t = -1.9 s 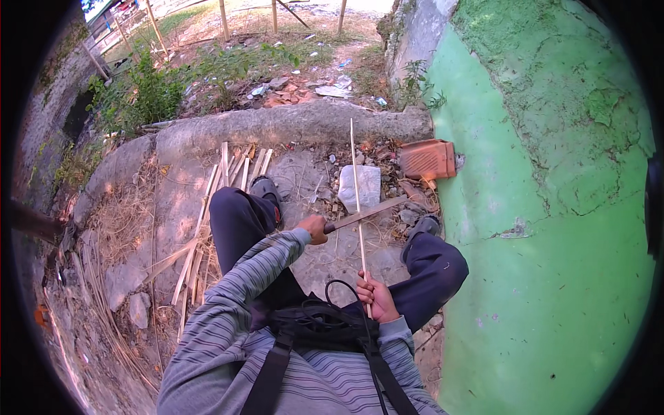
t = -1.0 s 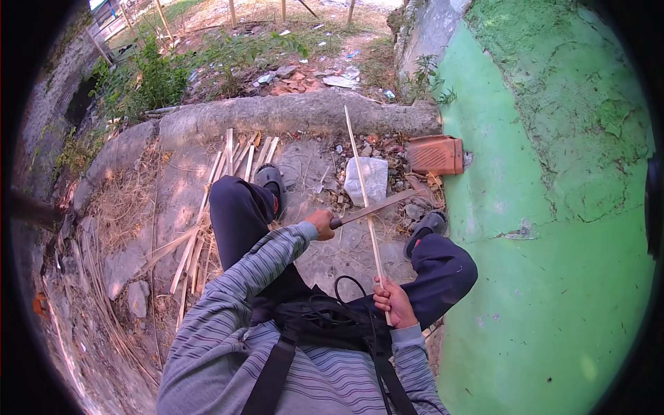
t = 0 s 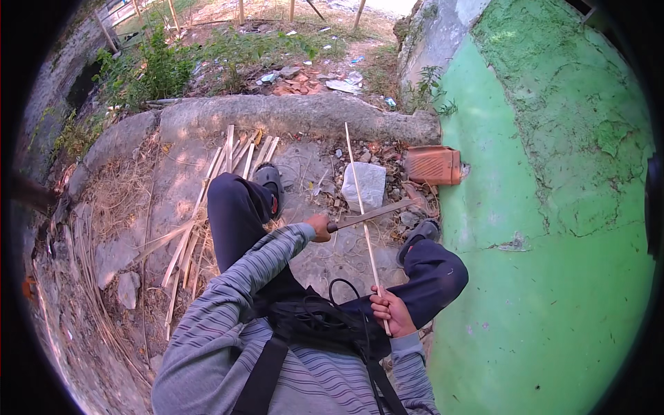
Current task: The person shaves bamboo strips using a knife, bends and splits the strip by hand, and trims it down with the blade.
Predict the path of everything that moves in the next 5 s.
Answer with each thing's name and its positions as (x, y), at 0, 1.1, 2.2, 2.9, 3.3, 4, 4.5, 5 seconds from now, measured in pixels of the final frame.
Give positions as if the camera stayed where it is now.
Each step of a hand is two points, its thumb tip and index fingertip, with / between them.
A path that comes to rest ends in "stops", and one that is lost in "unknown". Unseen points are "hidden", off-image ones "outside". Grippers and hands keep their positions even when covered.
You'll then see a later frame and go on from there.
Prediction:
long knife with dark handle: (363, 217) (348, 201) (362, 191) (369, 193) (363, 187) (365, 183) (362, 175) (339, 148)
long thin bamboo strip: (366, 229) (368, 228) (381, 218) (384, 220) (385, 223) (386, 224) (388, 220) (384, 217)
left hand: (321, 232)/(319, 227) (318, 223)/(315, 218) (322, 215)/(320, 210) (327, 215)/(324, 211) (323, 212)/(320, 207) (323, 207)/(321, 203) (321, 200)/(319, 194) (312, 183)/(308, 178)
right hand: (381, 287)/(374, 289) (385, 287)/(375, 287) (399, 292)/(391, 293) (400, 297)/(392, 298) (403, 302)/(395, 303) (406, 306)/(398, 308) (408, 302)/(399, 304) (409, 307)/(400, 310)

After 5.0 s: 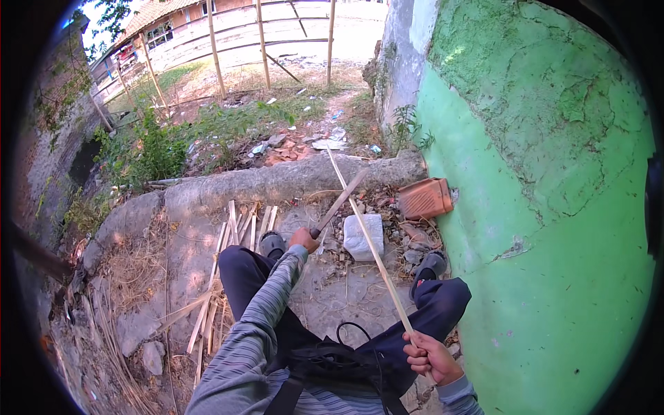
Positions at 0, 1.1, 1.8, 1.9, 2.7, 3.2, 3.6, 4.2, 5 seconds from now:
long knife with dark handle: (335, 207) (346, 196) (276, 162) (290, 159) (308, 172) (323, 201) (324, 200) (348, 239) (346, 248)
long thin bamboo strip: (379, 261) (389, 267) (339, 262) (347, 257) (350, 224) (350, 243) (349, 244) (352, 242) (345, 240)
left hand: (317, 243)/(313, 240) (315, 227)/(312, 221) (261, 199)/(255, 193) (269, 198)/(264, 192) (281, 213)/(277, 209) (292, 232)/(290, 227) (294, 231)/(291, 227) (309, 262)/(308, 257) (317, 275)/(315, 270)
right hand: (416, 336)/(409, 340) (425, 345)/(418, 349) (419, 362)/(411, 370) (416, 356)/(409, 363) (380, 295)/(366, 295) (365, 281)/(355, 282) (362, 290)/(356, 288) (363, 286)/(354, 282) (358, 289)/(354, 286)

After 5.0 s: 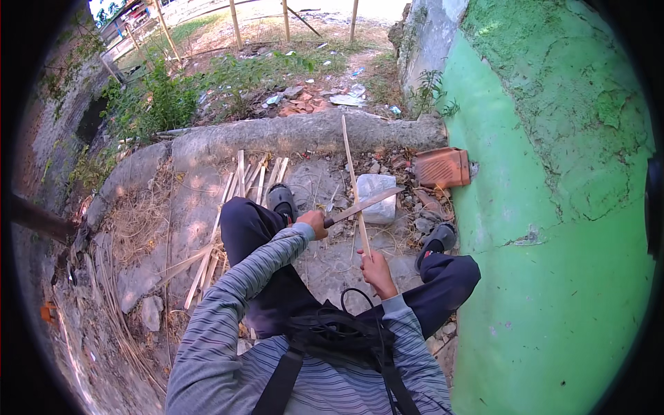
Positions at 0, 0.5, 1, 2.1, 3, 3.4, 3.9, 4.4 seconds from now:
long knife with dark handle: (357, 207) (364, 219) (373, 226) (356, 207) (349, 197) (350, 177) (311, 124) (254, 108)
long thin bamboo strip: (357, 199) (361, 199) (361, 204) (355, 208) (361, 224) (371, 223) (363, 220) (422, 220)
left hand: (324, 234)/(322, 228) (329, 240)/(327, 232) (331, 244)/(329, 237) (328, 235)/(324, 228) (325, 225)/(320, 220) (320, 208)/(317, 202) (286, 159)/(280, 153) (246, 144)/(239, 143)
right hand: (365, 253)/(361, 250) (371, 259)/(367, 257) (372, 261)/(369, 258) (369, 265)/(367, 261) (384, 287)/(378, 285) (404, 308)/(399, 301) (420, 339)/(414, 325) (483, 367)/(476, 355)

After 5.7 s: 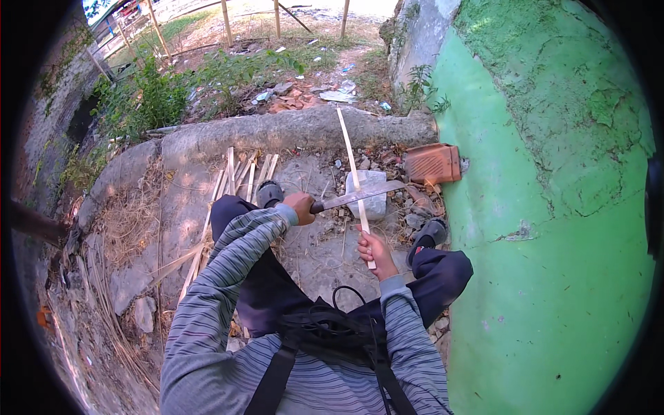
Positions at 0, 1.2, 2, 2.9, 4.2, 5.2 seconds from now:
long knife with dark handle: (351, 197) (354, 213) (366, 215) (371, 214) (366, 209) (365, 217)
left hand: (310, 215)/(308, 211) (333, 241)/(326, 237) (332, 240)/(328, 236) (337, 237)/(333, 231) stops
right hand: (366, 232)/(356, 227) (367, 240)/(371, 239) (368, 243)/(372, 242) stops

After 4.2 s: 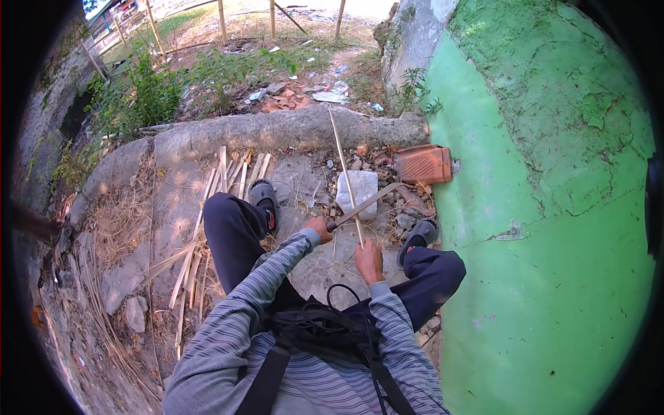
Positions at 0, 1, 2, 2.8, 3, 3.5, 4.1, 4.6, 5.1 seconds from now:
long knife with dark handle: (358, 209) (356, 216) (367, 222) (375, 228) (372, 221) (372, 218) (370, 214) (368, 217) (369, 223)
right hand: (361, 245)/(363, 245) (364, 243)/(365, 241) (363, 241)/(366, 242) (361, 241)/(366, 247) (359, 238)/(363, 244) (362, 235)/(353, 235) (361, 238)/(354, 240) stops

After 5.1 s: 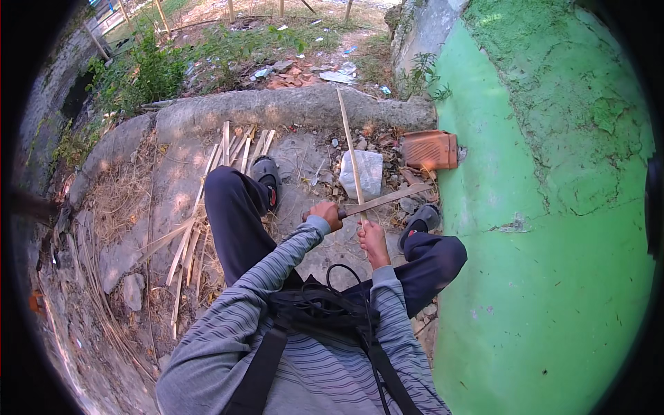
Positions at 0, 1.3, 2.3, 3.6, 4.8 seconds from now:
long knife with dark handle: (373, 203) (374, 204) (373, 194) (364, 183) (360, 176)
long thin bamboo strip: (355, 170) (354, 169) (355, 174) (346, 182) (349, 184)
left hand: (337, 221)/(334, 216) (337, 221)/(336, 215) (338, 212)/(335, 205) (332, 204)/(329, 198) (327, 198)/(323, 190)
right hand: (365, 220)/(358, 223) (365, 219)/(358, 221) (367, 225)/(359, 227) (361, 240)/(353, 241) (366, 240)/(358, 241)

